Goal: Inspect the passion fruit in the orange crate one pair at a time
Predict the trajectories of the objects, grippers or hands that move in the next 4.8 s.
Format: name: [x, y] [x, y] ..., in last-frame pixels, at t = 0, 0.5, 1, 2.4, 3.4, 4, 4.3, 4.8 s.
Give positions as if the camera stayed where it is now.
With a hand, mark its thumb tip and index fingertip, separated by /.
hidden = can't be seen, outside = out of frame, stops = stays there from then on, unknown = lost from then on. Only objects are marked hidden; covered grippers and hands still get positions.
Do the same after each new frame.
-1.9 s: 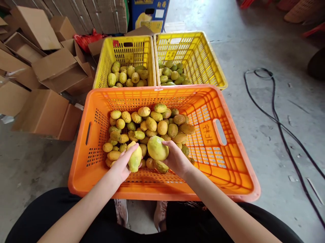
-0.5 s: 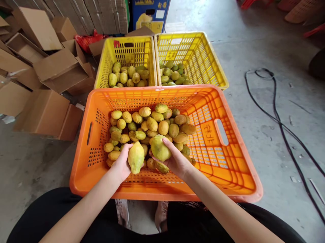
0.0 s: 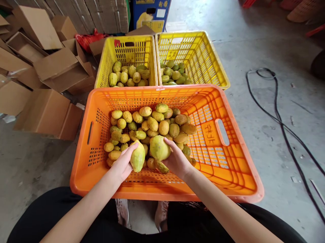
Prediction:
left hand: [138, 143]/[140, 145] [139, 144]/[141, 147] [131, 140]/[134, 142] [134, 143]/[142, 145] [137, 145]/[142, 145] [138, 145]/[143, 145] [144, 147]/[142, 146] [135, 144]/[141, 147]
right hand: [162, 138]/[156, 138] [162, 138]/[156, 139] [162, 139]/[157, 139] [163, 142]/[156, 141] [168, 141]/[163, 142] [167, 139]/[161, 141] [161, 140]/[157, 140] [165, 140]/[158, 142]

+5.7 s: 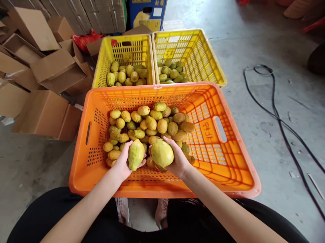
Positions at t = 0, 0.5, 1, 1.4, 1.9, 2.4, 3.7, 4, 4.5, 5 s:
rounder green passion fruit: [162, 153] [161, 152] [160, 150] [158, 150] [157, 151] [160, 152] [155, 149] [157, 151] [159, 150] [159, 150]
left hand: [133, 141]/[141, 147] [138, 143]/[140, 147] [130, 141]/[134, 146] [130, 144]/[136, 146] [131, 146]/[137, 148] [134, 141]/[139, 147] [130, 144]/[134, 146] [139, 146]/[138, 146] [133, 144]/[140, 148] [133, 146]/[141, 149]
right hand: [162, 137]/[157, 141] [161, 137]/[157, 140] [162, 139]/[157, 139] [165, 142]/[153, 138] [157, 143]/[152, 141] [163, 141]/[155, 141] [158, 140]/[153, 139] [158, 140]/[153, 140] [161, 138]/[157, 139] [162, 138]/[156, 138]

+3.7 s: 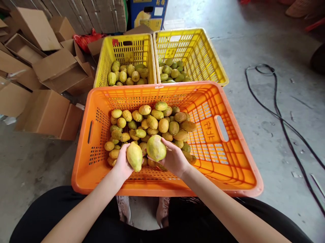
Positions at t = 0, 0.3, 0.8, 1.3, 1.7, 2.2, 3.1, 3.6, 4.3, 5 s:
left hand: [132, 143]/[136, 144] [141, 145]/[140, 144] [135, 143]/[142, 147] [135, 145]/[142, 148] [142, 145]/[143, 145] [133, 143]/[139, 147] [135, 142]/[141, 145] [132, 143]/[139, 144] [135, 140]/[141, 143] [133, 143]/[141, 145]

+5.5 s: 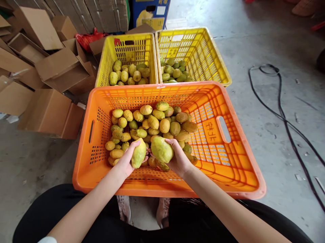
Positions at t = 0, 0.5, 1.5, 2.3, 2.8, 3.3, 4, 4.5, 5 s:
left hand: [140, 141]/[144, 144] [136, 139]/[143, 142] [132, 141]/[138, 142] [138, 141]/[141, 144] [138, 143]/[144, 146] [141, 143]/[141, 144] [136, 143]/[141, 144] [138, 141]/[139, 141] [135, 141]/[140, 138]

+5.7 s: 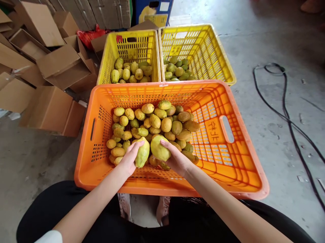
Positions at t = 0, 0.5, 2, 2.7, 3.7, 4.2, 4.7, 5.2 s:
left hand: [145, 141]/[145, 143] [141, 139]/[143, 142] [139, 139]/[141, 142] [140, 140]/[142, 144] [143, 140]/[142, 144] [137, 139]/[141, 143] [134, 140]/[138, 143] [139, 139]/[142, 144]
right hand: [159, 140]/[155, 140] [160, 141]/[155, 141] [166, 140]/[158, 140] [161, 139]/[157, 141] [165, 139]/[161, 140] [162, 140]/[160, 140] [166, 140]/[160, 141] [160, 141]/[158, 141]

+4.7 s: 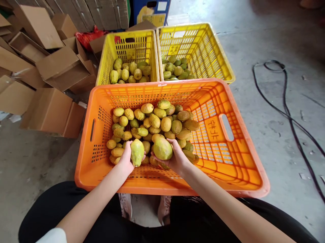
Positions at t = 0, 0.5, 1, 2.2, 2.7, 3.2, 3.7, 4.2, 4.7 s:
left hand: [133, 140]/[138, 143] [138, 139]/[142, 144] [142, 141]/[143, 144] [138, 138]/[144, 141] [136, 140]/[142, 141] [145, 143]/[145, 141] [136, 140]/[143, 142] [149, 146]/[145, 144] [137, 140]/[144, 144]

